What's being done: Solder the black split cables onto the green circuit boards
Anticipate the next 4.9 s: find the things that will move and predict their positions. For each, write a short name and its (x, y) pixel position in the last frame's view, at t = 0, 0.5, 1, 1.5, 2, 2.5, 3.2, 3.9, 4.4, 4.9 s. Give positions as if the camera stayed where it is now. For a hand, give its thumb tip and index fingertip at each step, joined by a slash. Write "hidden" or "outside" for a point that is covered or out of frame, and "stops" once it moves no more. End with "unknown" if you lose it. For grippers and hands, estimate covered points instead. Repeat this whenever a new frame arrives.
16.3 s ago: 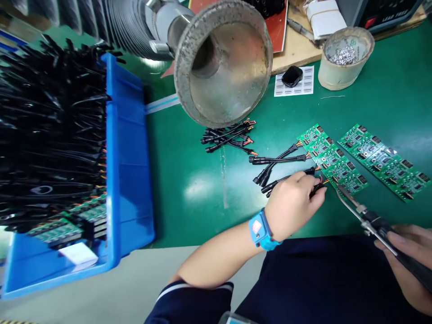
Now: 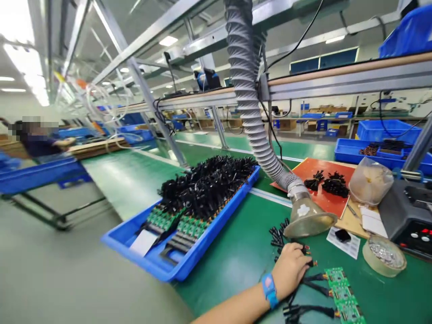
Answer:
black split cable: (302, 251) outside outside outside outside outside outside outside outside outside
left hand: (310, 266)/(314, 260) outside outside outside outside outside outside outside outside outside

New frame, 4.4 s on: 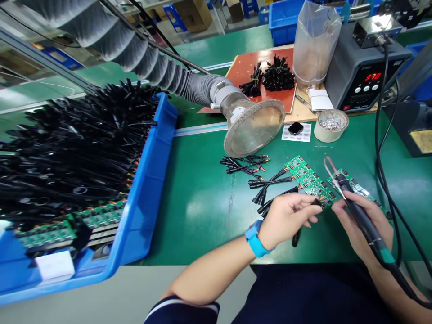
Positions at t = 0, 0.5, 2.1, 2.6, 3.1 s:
soldering iron: (359, 216) (371, 251) hidden (359, 257) (365, 251)
black split cable: (302, 222) (304, 210) (308, 212) stops
left hand: (322, 210)/(321, 204) (312, 212)/(312, 206) stops
right hand: (337, 211)/(345, 194) (365, 254)/(362, 242) unknown

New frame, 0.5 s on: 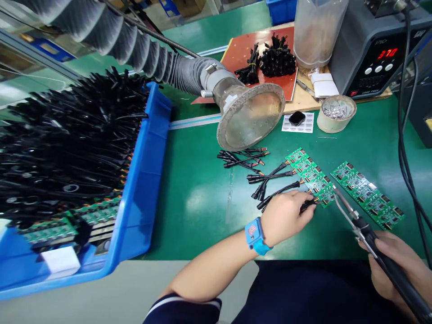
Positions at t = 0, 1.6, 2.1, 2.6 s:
soldering iron: (378, 250) hidden (364, 255) (370, 250)

